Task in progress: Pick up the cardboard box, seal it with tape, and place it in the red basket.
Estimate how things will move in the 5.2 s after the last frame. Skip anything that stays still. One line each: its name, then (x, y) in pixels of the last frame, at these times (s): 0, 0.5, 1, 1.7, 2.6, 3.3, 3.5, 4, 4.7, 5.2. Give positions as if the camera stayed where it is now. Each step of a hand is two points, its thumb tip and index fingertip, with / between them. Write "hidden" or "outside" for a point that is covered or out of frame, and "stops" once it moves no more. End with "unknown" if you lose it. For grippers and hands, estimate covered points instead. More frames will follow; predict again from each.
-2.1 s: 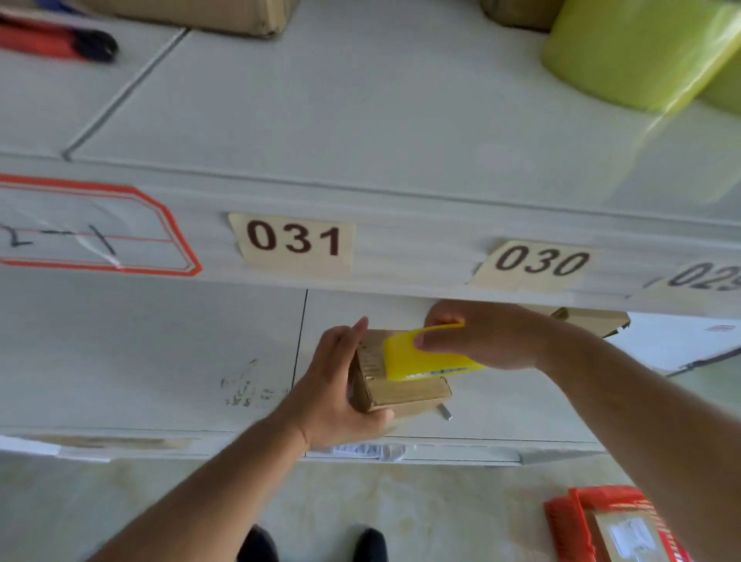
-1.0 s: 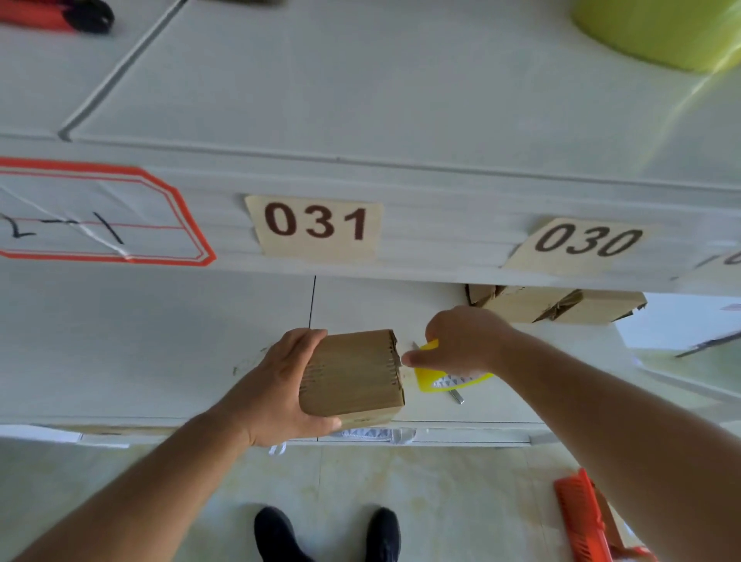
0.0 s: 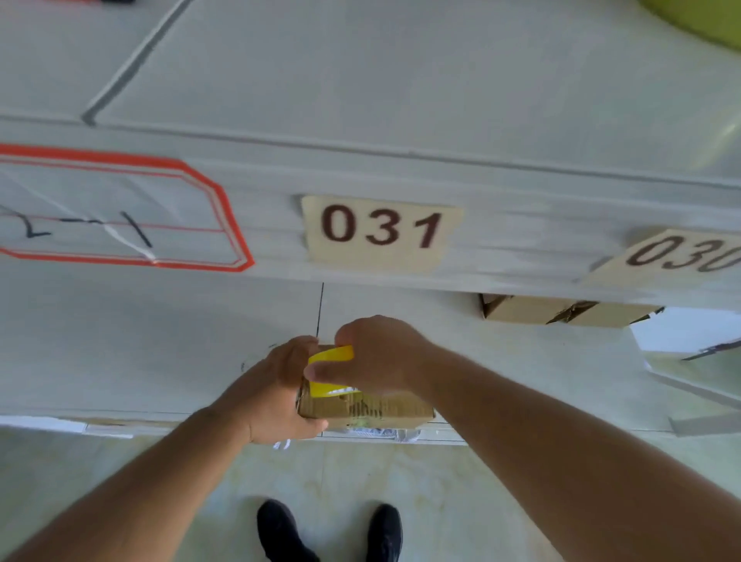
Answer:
small cardboard box with shipping label: (368, 401) (367, 382) (375, 377) (459, 370) (387, 371) (422, 376) (389, 374) (356, 396) (489, 409) (489, 409)
yellow tape roll: (336, 371) (461, 369) (464, 389) (488, 347) (474, 359) (478, 370) (445, 357) (364, 343) (384, 356) (374, 357)
slim metal utility knife: (468, 398) (468, 398) (468, 398) (468, 398) (468, 398) (468, 398) (468, 398) (468, 398) (468, 398) (509, 366)
left hand: (328, 424)/(330, 343) (341, 425)/(332, 336) (342, 425)/(331, 336) (426, 406)/(412, 313) (363, 419)/(351, 321) (403, 405)/(395, 303) (359, 394)/(349, 311) (356, 326)/(362, 337) (424, 322)/(399, 337) (413, 331)/(406, 326)
right hand: (308, 367)/(352, 366) (431, 363)/(476, 360) (428, 372)/(473, 379) (456, 310)/(454, 332) (440, 340)/(488, 346) (441, 333)/(482, 354) (418, 326)/(427, 334) (363, 291)/(352, 342) (468, 372)/(473, 379) (473, 386)/(475, 385)

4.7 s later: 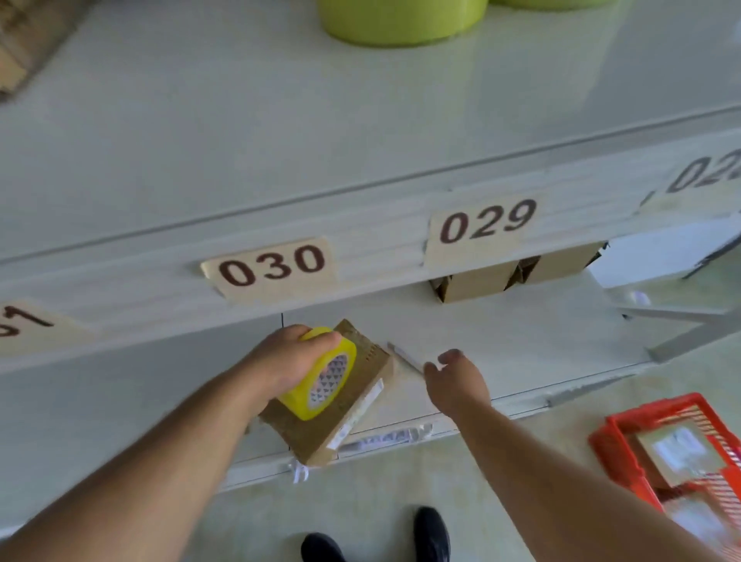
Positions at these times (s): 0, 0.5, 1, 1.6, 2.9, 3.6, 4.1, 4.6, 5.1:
yellow tape roll: (318, 374) (313, 377) (314, 381) (313, 388) (310, 398) (303, 411) (299, 414) stops
slim metal utility knife: (408, 359) (430, 350) (395, 368) (393, 370) (420, 368) (376, 365) (382, 393) (367, 394) (393, 383)
left hand: (345, 332)/(333, 351) (344, 342)/(342, 338) (350, 345)/(345, 348) (354, 348)/(348, 367) (356, 360)/(347, 370) (349, 376)/(346, 381) (342, 372)/(346, 382) stops
right hand: (426, 361)/(437, 366) (438, 373)/(440, 371) (401, 372)/(399, 377) (394, 372)/(399, 391) (396, 388)/(412, 397) (374, 385)/(376, 402) (394, 394)/(396, 410) (380, 405)/(382, 414) (357, 384)/(366, 399)

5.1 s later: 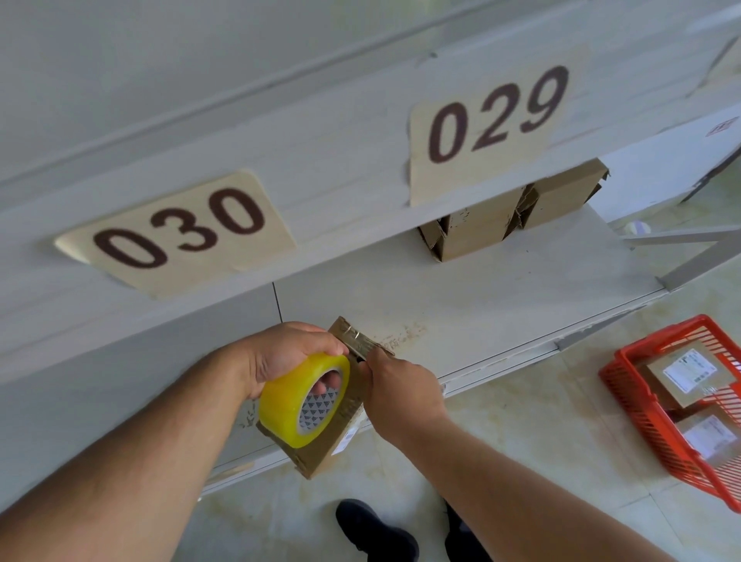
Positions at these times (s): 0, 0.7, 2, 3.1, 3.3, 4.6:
yellow tape roll: (304, 399) (301, 397) (159, 521) outside outside outside
slim metal utility knife: (400, 352) (432, 333) stops
left hand: (343, 350)/(347, 360) (328, 353)/(336, 353) (139, 455)/(132, 451) (193, 434)/(146, 411) (132, 450)/(67, 424) (124, 472)/(128, 441)
right hand: (363, 358)/(374, 372) (449, 344)/(455, 367) (330, 445)/(300, 407) (207, 473)/(252, 452) (179, 477)/(161, 434) (150, 493)/(140, 473)

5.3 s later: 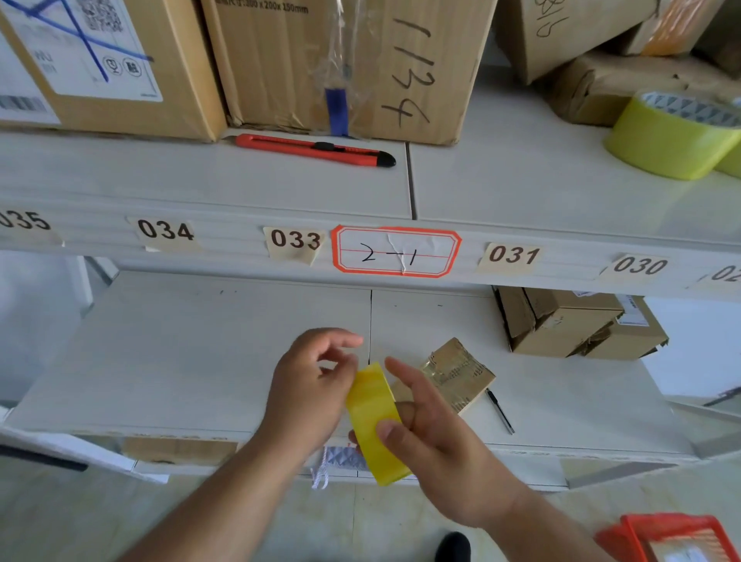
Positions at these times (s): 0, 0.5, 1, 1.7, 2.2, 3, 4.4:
small cardboard box with shipping label: (449, 380) (449, 380) (449, 380) (456, 370) (440, 388) (457, 365) (463, 378)
yellow tape roll: (377, 424) (347, 385) (286, 366) (292, 370) stops
left hand: (352, 354)/(360, 341) (353, 380)/(364, 407) (306, 388)/(291, 377) (399, 372)/(396, 390) (399, 376)/(374, 395) (407, 352)/(410, 376) (404, 374)/(402, 393)
right hand: (379, 420)/(388, 364) (366, 366)/(355, 392) (454, 424)/(453, 409) (417, 412)/(422, 381) (444, 355)/(465, 356) (418, 417)/(417, 383) (414, 421)/(419, 394)

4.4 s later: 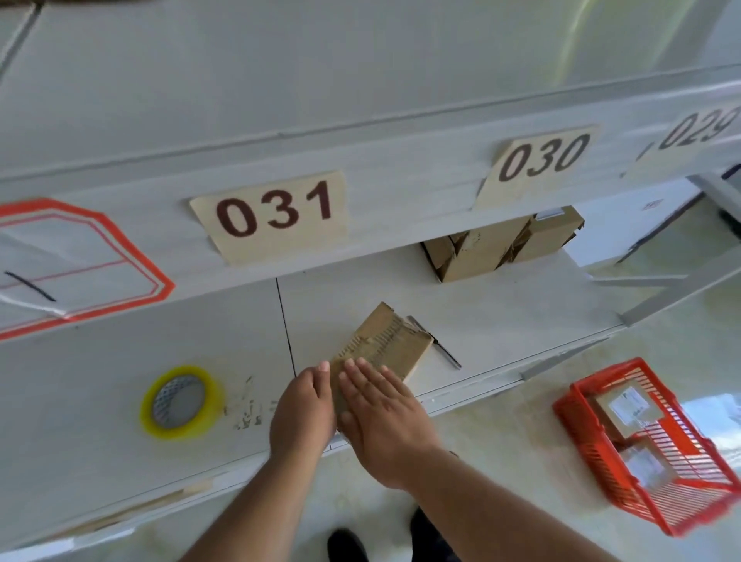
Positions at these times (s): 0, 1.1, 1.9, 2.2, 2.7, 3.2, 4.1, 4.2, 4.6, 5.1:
small cardboard box with shipping label: (380, 350) (373, 334) (368, 350) (364, 351) (368, 355) (363, 373) (680, 364) outside outside outside
left hand: (321, 359)/(328, 377) (310, 360)/(339, 370) (339, 330)/(356, 353) (310, 357)/(329, 375) (314, 373)/(315, 371) (317, 371)/(315, 358) (602, 373)/(602, 349) (715, 382)/(701, 353) outside outside
right hand: (345, 409)/(346, 373) (358, 401)/(344, 368) (370, 295)/(383, 310) (358, 373)/(345, 342) (330, 422)/(334, 374) (409, 371)/(421, 351) (740, 401)/(675, 369) outside outside outside

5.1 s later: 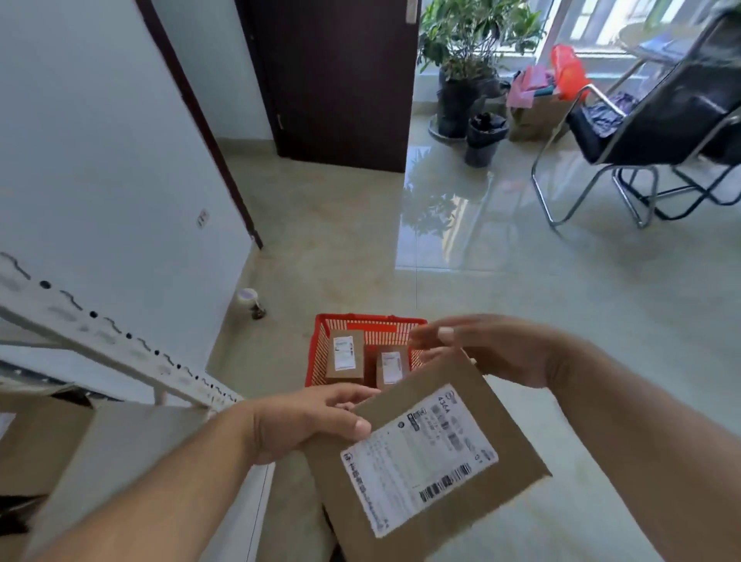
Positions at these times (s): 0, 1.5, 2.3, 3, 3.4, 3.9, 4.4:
small cardboard box with shipping label: (423, 466) (395, 362) (369, 315) hidden hidden hidden hidden
left hand: (372, 432)/(388, 402) (379, 372)/(375, 366) (324, 303)/(314, 300) outside outside outside outside
right hand: (434, 342)/(414, 339) (410, 366)/(404, 365) (350, 273)/(354, 279) (177, 480)/(192, 453) outside outside outside

